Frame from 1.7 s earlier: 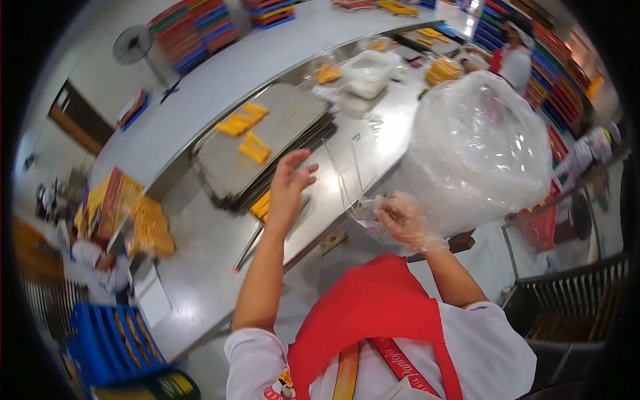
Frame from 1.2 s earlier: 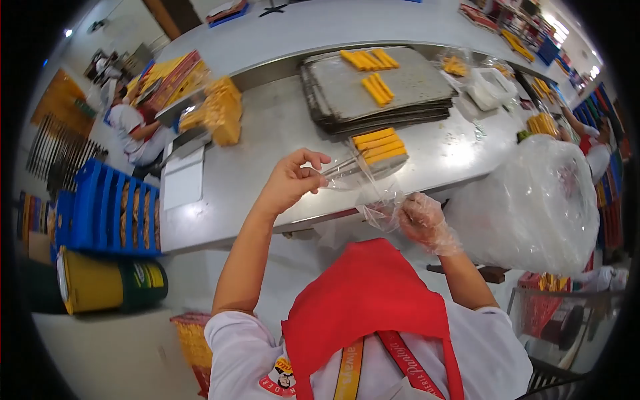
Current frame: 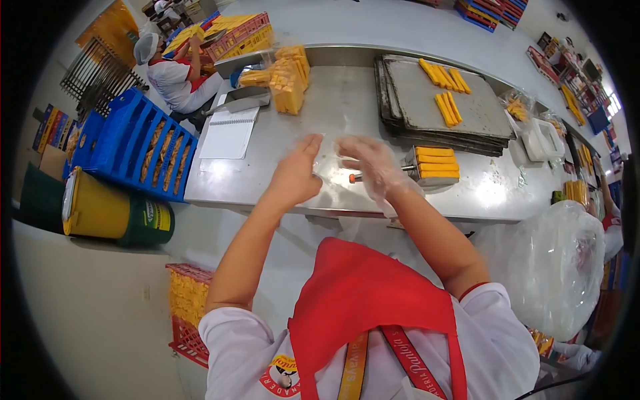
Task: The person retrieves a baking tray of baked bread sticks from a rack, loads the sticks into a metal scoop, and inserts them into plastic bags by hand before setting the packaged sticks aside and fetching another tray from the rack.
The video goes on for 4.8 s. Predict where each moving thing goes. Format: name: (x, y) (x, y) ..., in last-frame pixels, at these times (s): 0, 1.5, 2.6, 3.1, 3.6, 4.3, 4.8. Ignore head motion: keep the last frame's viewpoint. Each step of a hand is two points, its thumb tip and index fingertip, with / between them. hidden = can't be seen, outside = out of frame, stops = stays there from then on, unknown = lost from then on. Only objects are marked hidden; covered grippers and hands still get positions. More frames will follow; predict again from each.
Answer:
clear plastic bag: (328, 165) (342, 156) (351, 154) (348, 152) (329, 154) (321, 163) (314, 175)
metal scoop: (432, 168) (413, 188) (409, 167) (410, 164) (405, 161) (402, 160) (400, 158)
large bundle of bread sticks: (437, 163) (412, 185) (407, 165) (406, 164) (398, 162) (392, 163) (390, 159)
left hand: (311, 177)/(318, 137) (372, 194)/(385, 155) (347, 159)/(345, 144) (359, 162)/(357, 161) (374, 184)/(381, 143) (369, 175)/(374, 173) (382, 180)/(389, 160)
right hand: (350, 137)/(342, 147) (434, 216)/(432, 216) (424, 175)/(428, 183) (419, 161)/(434, 179) (420, 186)/(426, 151) (403, 187)/(395, 177) (401, 186)/(388, 178)

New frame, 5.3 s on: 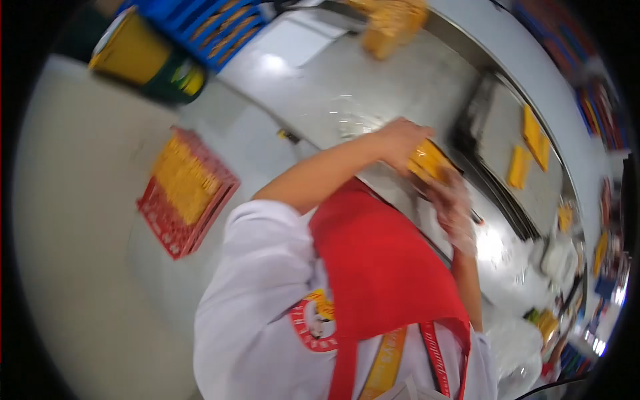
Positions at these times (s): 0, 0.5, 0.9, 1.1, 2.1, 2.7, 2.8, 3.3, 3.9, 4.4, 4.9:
clear plastic bag: (362, 122) (381, 138) (389, 146) (402, 123) (439, 61) (436, 30) stops
metal scoop: (434, 166) (452, 182) (470, 195) (475, 201) (470, 202) (434, 153) (427, 138) (421, 138) (421, 142) stops
large bundle of bread sticks: (427, 161) (391, 137) (401, 151) (403, 123) (439, 61) (435, 31) stops
bunch of three bread sticks: (531, 130) (531, 130) (531, 130) (531, 130) (531, 130) (531, 130) (531, 130) (531, 130) (531, 125) (505, 132) (507, 129)
left hand: (407, 171)/(430, 137) (421, 190)/(447, 156) (388, 163)/(406, 133) (396, 144)/(402, 100) (444, 77)/(423, 47) (452, 135)/(443, 93) (440, 151)/(433, 105) (411, 162)/(423, 129) (409, 160)/(409, 139) (406, 161)/(408, 140) (406, 165)/(414, 139)
right hand: (433, 194)/(429, 178) (489, 193)/(479, 192) (492, 210)/(489, 209) (495, 218)/(495, 217) (488, 225)/(487, 223) (442, 188)/(430, 190) (460, 185)/(456, 185) (540, 158)/(540, 155) (529, 131)/(531, 135) (507, 149)/(513, 147) (509, 146)/(511, 151)

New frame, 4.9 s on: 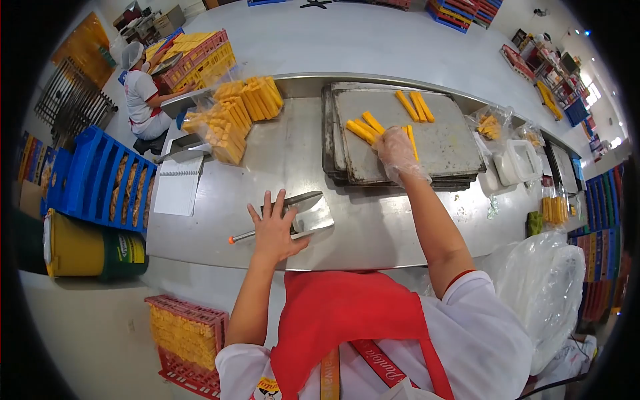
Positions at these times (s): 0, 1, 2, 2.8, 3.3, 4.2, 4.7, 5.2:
bunch of three bread sticks: (367, 129) (323, 215) (320, 220) (315, 218) (316, 220) (316, 219) (321, 214) (321, 214)
single bread stick: (396, 149) (396, 149) (396, 149) (396, 149) (396, 149) (396, 149) (396, 149) (361, 165)
left hand: (304, 239)/(294, 217) (299, 238)/(287, 220) (299, 238)/(289, 220) (298, 239)/(289, 224) (297, 240)/(287, 228) (298, 240)/(293, 224) stops
right hand: (378, 143)/(385, 143) (341, 211)/(342, 213) (337, 190)/(354, 200) (328, 205)/(331, 198) (340, 216)/(335, 210) (341, 213)/(347, 213) (349, 204)/(357, 201) (381, 180)/(387, 180)

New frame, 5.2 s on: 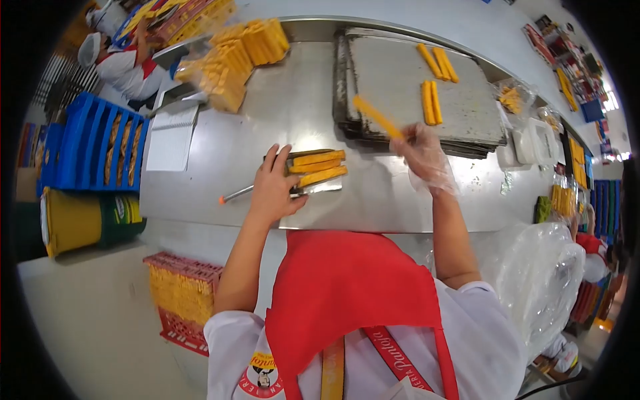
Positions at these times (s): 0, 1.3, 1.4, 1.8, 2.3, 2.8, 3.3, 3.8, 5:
metal scoop: (314, 172) (328, 174) (328, 173) (329, 172) (327, 173) (326, 174) (322, 175) (332, 178) (334, 178)
single bread stick: (378, 118) (321, 191) stops
pair of bread sticks: (431, 102) (431, 102) (431, 102) (431, 102) (401, 99) (395, 105) (357, 154) (333, 166) (333, 166)
left hand: (302, 197)/(297, 183) (319, 197)/(309, 162) (319, 197)/(309, 162) (319, 197)/(309, 162) (318, 197)/(310, 164) (317, 198)/(310, 164) (316, 197)/(307, 166) (320, 201)/(311, 172) (322, 202)/(315, 172)
right hand: (400, 137)/(406, 138) (454, 78)/(457, 77) (457, 73)/(457, 72) (440, 77)/(441, 80) (408, 121)/(413, 108) (407, 125)/(411, 114) (379, 162)/(373, 141) (366, 154)/(368, 136) (440, 71)/(439, 70)

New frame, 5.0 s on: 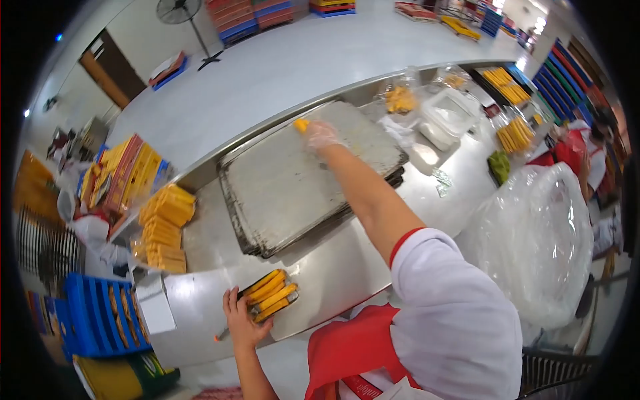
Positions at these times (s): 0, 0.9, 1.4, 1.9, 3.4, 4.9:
metal scoop: (268, 297) (276, 287) (280, 284) hidden hidden hidden
bunch of three bread sticks: (303, 126) (443, 76) (467, 78) hidden hidden hidden
left hand: (270, 319)/(249, 301) (272, 317)/(246, 290) (280, 317)/(246, 289) (389, 322)/(384, 300) (492, 332)/(510, 323) (482, 331)/(499, 313)
right hand: (311, 139)/(312, 137) (440, 90)/(444, 89) (430, 87)/(431, 87) (551, 278)/(549, 271) (533, 378)/(538, 372) outside

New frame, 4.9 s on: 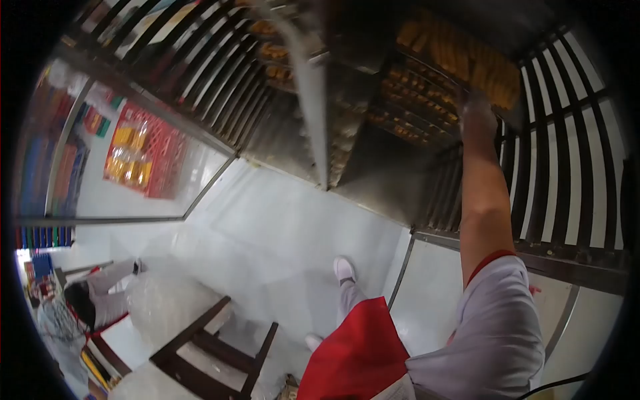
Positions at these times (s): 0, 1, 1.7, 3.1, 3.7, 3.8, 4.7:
baking tray of bread sticks: (460, 62) (322, 357) hidden outside stops
left hand: outside/(231, 397) outside outside outside outside stops
right hand: (466, 102)/(468, 93) (358, 363)/(360, 361) unknown

